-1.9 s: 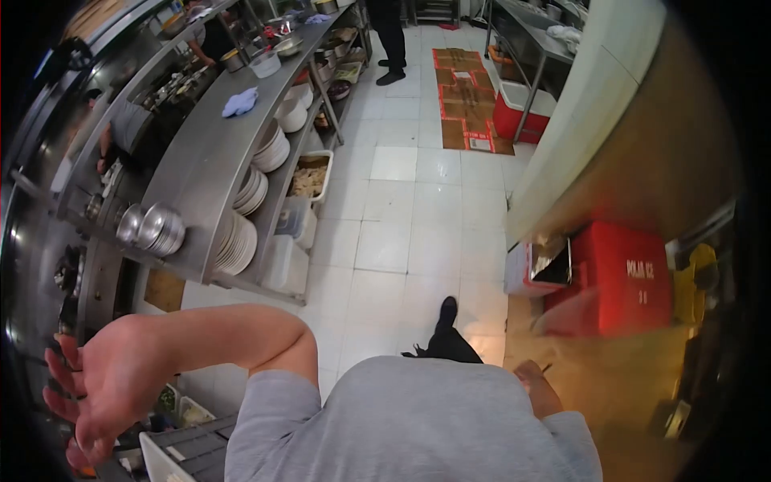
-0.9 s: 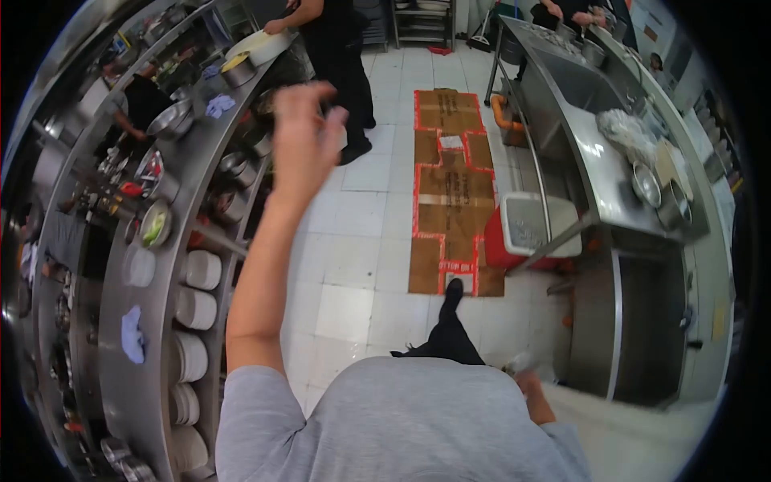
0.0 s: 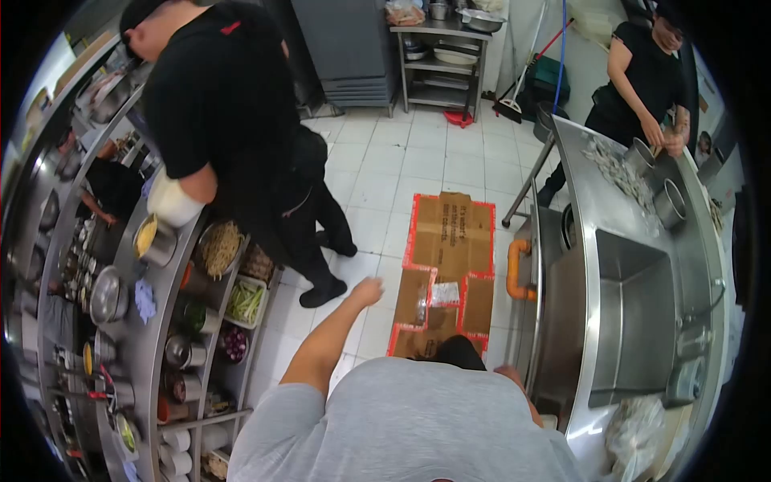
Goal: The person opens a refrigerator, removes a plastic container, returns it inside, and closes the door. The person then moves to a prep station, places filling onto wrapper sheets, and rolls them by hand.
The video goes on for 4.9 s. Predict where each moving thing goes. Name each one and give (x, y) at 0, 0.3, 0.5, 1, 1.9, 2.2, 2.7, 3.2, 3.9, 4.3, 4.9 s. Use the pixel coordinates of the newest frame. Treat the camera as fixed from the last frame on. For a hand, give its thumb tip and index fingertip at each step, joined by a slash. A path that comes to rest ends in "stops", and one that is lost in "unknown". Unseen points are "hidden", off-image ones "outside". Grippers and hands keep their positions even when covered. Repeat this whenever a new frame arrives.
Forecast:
gray refrigerator door: (343, 34) (343, 34) (343, 34) (343, 34) (342, 19) (338, 14) (336, 12) (291, 25) (270, 15) stops
left hand: (383, 290)/(377, 288) (438, 166)/(436, 165) (407, 161)/(406, 160) (370, 131)/(365, 134) (350, 99)/(347, 104) (354, 51)/(352, 54) (362, 59)/(359, 61) (340, 75)/(338, 79) (304, 109)/(303, 114) (331, 58)/(332, 61) (348, 7)/(349, 8)
right hand: (492, 378)/(493, 377) (515, 309)/(518, 309) (510, 202)/(512, 207) (421, 58)/(419, 60) (365, 5)/(373, 4) (367, 5)/(374, 2) (365, 4)/(373, 3) (352, 19)/(354, 18) (363, 11)/(369, 10) stops

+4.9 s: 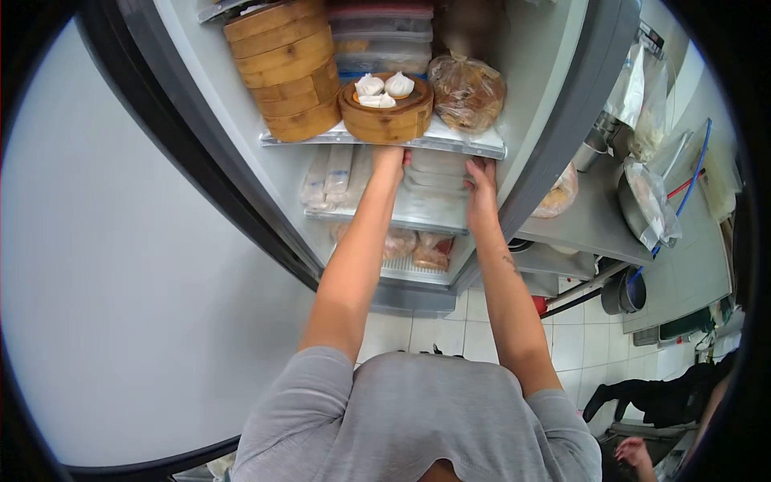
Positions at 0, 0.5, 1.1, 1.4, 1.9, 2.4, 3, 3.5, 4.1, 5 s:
clear plastic container of dumplings: (436, 163) (423, 237) (413, 281) (409, 288) (404, 277) (426, 280) (429, 264) (428, 265) (427, 274) (417, 280)
translucent plastic container lid: (436, 155) (422, 232) (411, 278) (408, 285) (402, 273) (426, 277) (431, 255) (321, 233) (304, 203) (346, 177)
left hand: (400, 126)/(402, 127) (378, 295)/(372, 275) (372, 243)/(357, 236) (365, 226)/(348, 221) (370, 216)/(348, 209) (409, 212)/(392, 199) (400, 190)/(402, 193) (240, 222)/(239, 222) (242, 249)/(248, 235) (345, 189)/(354, 193)
right hand: (469, 162)/(479, 149) (456, 261)/(452, 219) (445, 282)/(444, 259) (439, 289)/(439, 269) (433, 275)/(432, 257) (452, 280)/(452, 264) (453, 258)/(449, 252) (456, 255)/(447, 252) (460, 259)/(447, 259) (449, 262)/(438, 260)

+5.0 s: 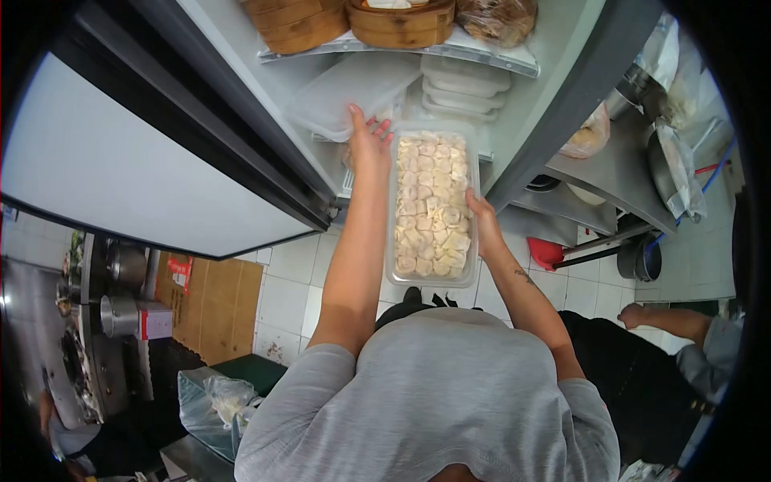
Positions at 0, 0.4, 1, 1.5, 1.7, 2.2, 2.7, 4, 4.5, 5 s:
clear plastic container of dumplings: (432, 207) (433, 201) (430, 197) (429, 201) (424, 206) (413, 214) (418, 203) (435, 186) (573, 247) (587, 225)
translucent plastic container lid: (353, 93) (332, 103) (301, 239) (335, 205) (385, 199) (411, 211) (416, 199) (436, 182) (576, 244) (590, 222)
left hand: (350, 104)/(363, 110) (323, 141)/(329, 127) (217, 228)/(229, 231) (254, 163)/(264, 171) (335, 125)/(336, 139) (367, 160)/(364, 165) (381, 136)/(374, 158) (392, 174)/(380, 174) (549, 232)/(545, 217) (554, 266)/(556, 216)
right hand: (469, 189)/(456, 187) (469, 188)/(457, 185) (465, 180)/(451, 176) (463, 185)/(448, 181) (453, 191)/(436, 189) (465, 186)/(432, 189) (455, 206)/(442, 184) (471, 196)/(477, 167) (597, 275)/(601, 256) (607, 266)/(613, 243)

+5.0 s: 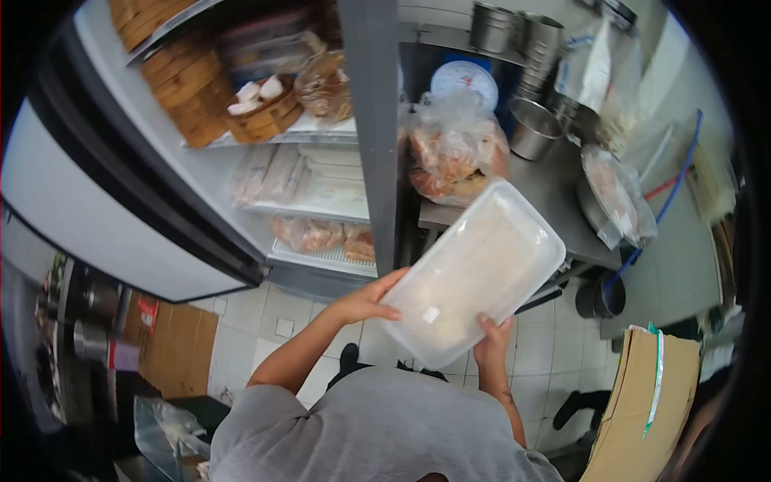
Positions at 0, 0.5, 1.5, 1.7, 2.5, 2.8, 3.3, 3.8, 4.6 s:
gray refrigerator door: (108, 205) (108, 205) (108, 205) (108, 205) (105, 195) (109, 241) (122, 300) (245, 234) hidden
clear plastic container of dumplings: (470, 276) (300, 260) (331, 145) (331, 145) (331, 145) (331, 145) (331, 145) hidden hidden
translucent plastic container lid: (471, 272) (298, 257) (329, 138) (329, 138) (329, 138) (329, 138) (329, 138) hidden hidden
left hand: (402, 319)/(414, 271) (259, 317)/(263, 284) (157, 296)/(160, 299) (93, 304)/(102, 306) (86, 281)/(90, 278) (143, 357)/(146, 359) (238, 438)/(237, 432) (311, 378)/(306, 369) (464, 399)/(462, 394)
right hand: (480, 316)/(500, 291) (305, 268)/(326, 225) (354, 272)/(359, 259) (356, 312)/(361, 303) (322, 347)/(328, 339) (377, 400)/(384, 394) (429, 440)/(433, 432) (459, 478)/(462, 475) outside

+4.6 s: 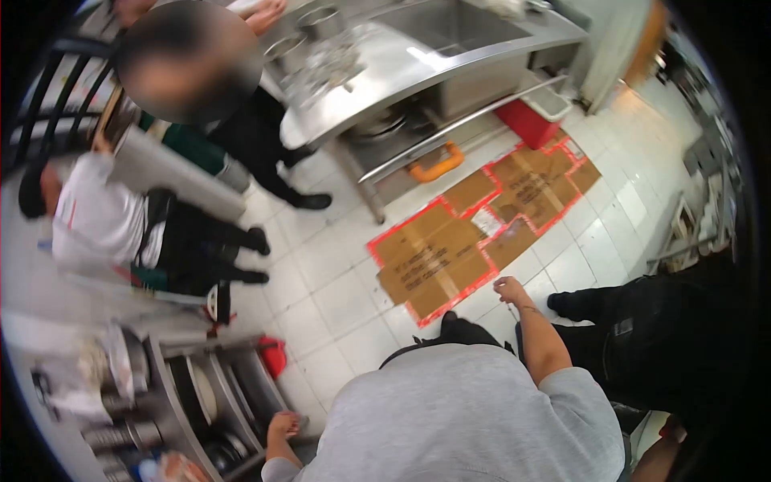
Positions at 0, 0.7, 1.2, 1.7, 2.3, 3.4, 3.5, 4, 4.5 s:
left hand: (299, 415)/(297, 417) (466, 124)/(460, 123) (546, 116)/(540, 115) (601, 97)/(597, 97) (635, 93)/(633, 93) (658, 93)/(657, 92) (659, 92)/(658, 91) (679, 88)/(678, 88) (667, 83)/(667, 82)
right hand: (494, 288)/(494, 287) (591, 233)/(590, 232) (637, 232)/(636, 231) (663, 172)/(662, 174) (689, 177)/(688, 177) (701, 132)/(700, 133) (700, 124)/(699, 124) (700, 133)/(699, 134) (700, 112)/(699, 112)

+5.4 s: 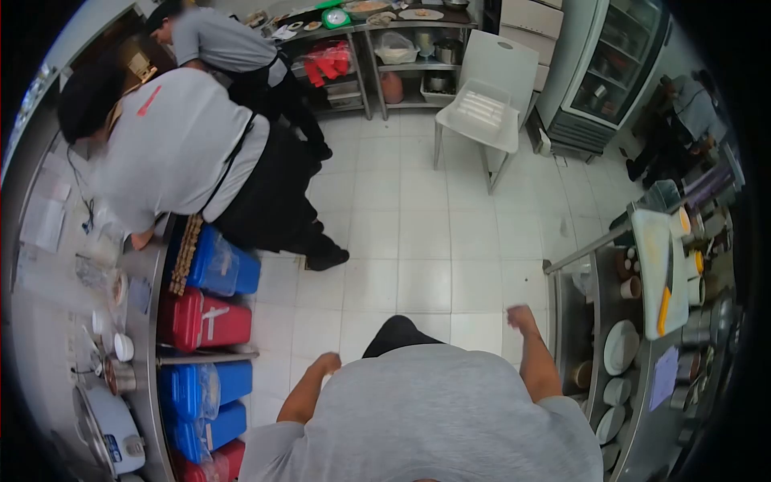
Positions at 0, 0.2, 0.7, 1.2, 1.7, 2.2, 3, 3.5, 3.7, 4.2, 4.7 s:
left hand: (341, 367)/(338, 367) (340, 337)/(338, 340) (358, 148)/(358, 150) (345, 106)/(347, 107) (392, 16)/(392, 16) (420, 16)/(422, 14) (416, 11)/(417, 8) (414, 14)/(416, 11) (412, 14)/(415, 11) (416, 11)/(416, 9) (420, 15)/(422, 12)
right hand: (506, 319)/(506, 319) (474, 231)/(472, 230) (490, 201)/(490, 200) (450, 65)/(450, 67) (424, 19)/(424, 18) (425, 17)/(424, 12) stops

